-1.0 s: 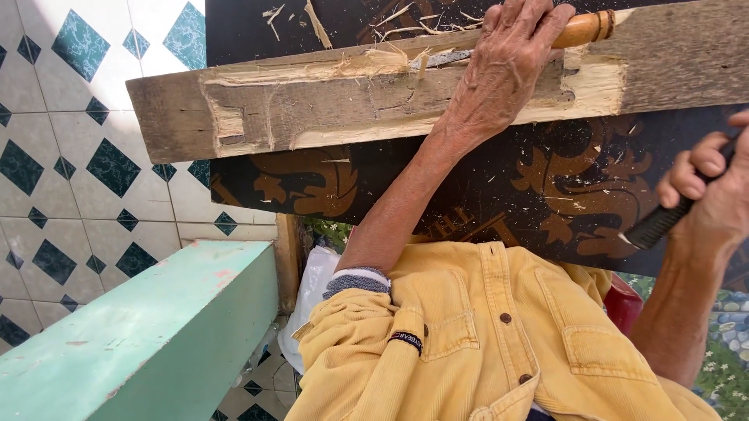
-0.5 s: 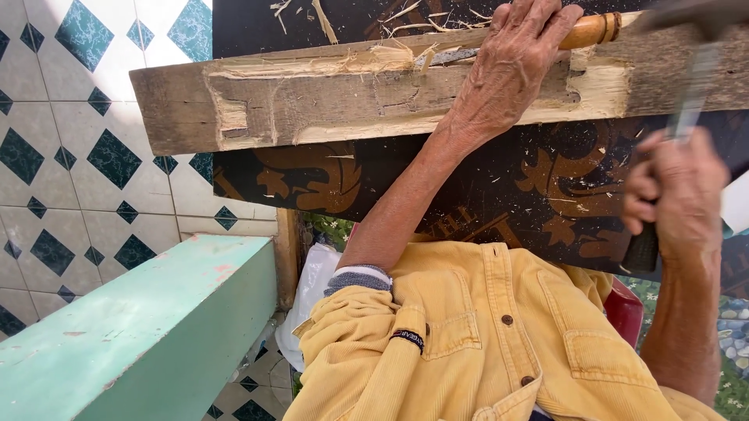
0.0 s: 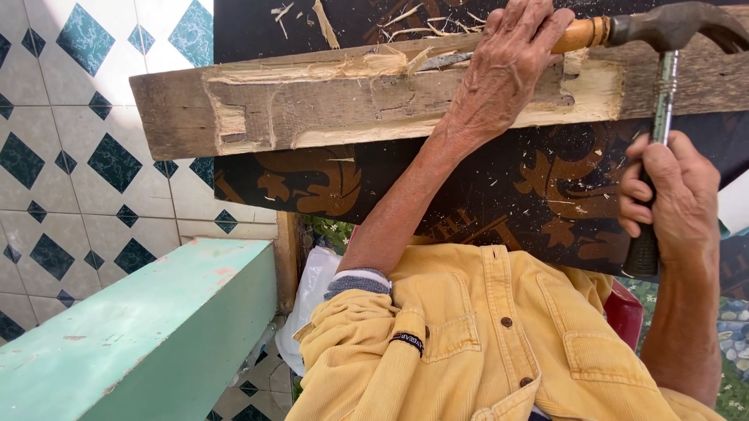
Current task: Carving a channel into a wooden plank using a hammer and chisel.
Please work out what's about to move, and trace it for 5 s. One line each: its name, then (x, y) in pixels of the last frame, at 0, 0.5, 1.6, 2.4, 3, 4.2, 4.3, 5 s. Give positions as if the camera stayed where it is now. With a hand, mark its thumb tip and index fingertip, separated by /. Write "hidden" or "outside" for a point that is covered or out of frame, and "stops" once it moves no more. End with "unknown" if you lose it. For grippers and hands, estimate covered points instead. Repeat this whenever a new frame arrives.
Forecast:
claw hammer with black grip: (662, 117) (721, 126) (647, 123) (682, 111) (647, 115) (686, 117) (683, 118) (678, 131)
wood-handled chisel: (517, 44) (512, 48) (505, 47) (505, 44) (486, 43) (470, 32) stops
pale wood shaving: (386, 61) (386, 61) (386, 61) (386, 61) (386, 61) hidden hidden (367, 40)
left hand: (553, 50)/(566, 14) (553, 43)/(567, 10) (549, 34)/(565, 3) (544, 31)/(568, 5) (547, 25)/(553, 5) (439, 49)/outside (401, 49)/outside (398, 47)/(366, 24)
right hand: (652, 145)/(638, 157) (705, 143)/(687, 155) (648, 148)/(638, 160) (650, 145)/(636, 157) (631, 142)/(618, 154) (658, 140)/(639, 143) (659, 141)/(638, 141) (653, 148)/(637, 152)

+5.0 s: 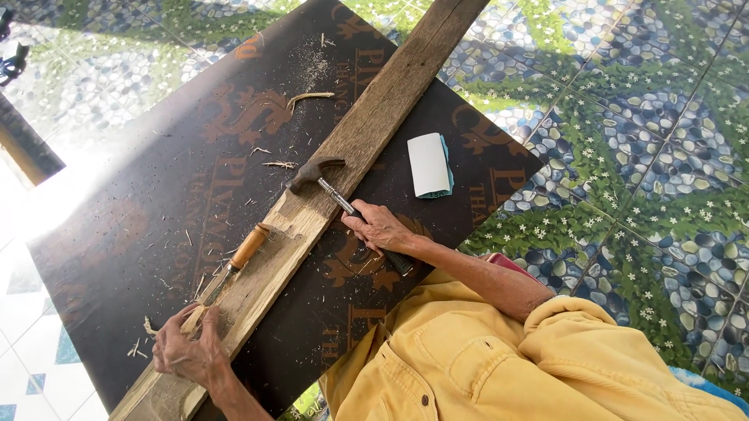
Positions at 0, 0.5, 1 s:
pale wood shaving: (193, 318) (187, 318) (180, 325)
left hand: (214, 303)/(189, 312) (207, 301)/(188, 314) (196, 302)/(182, 321)

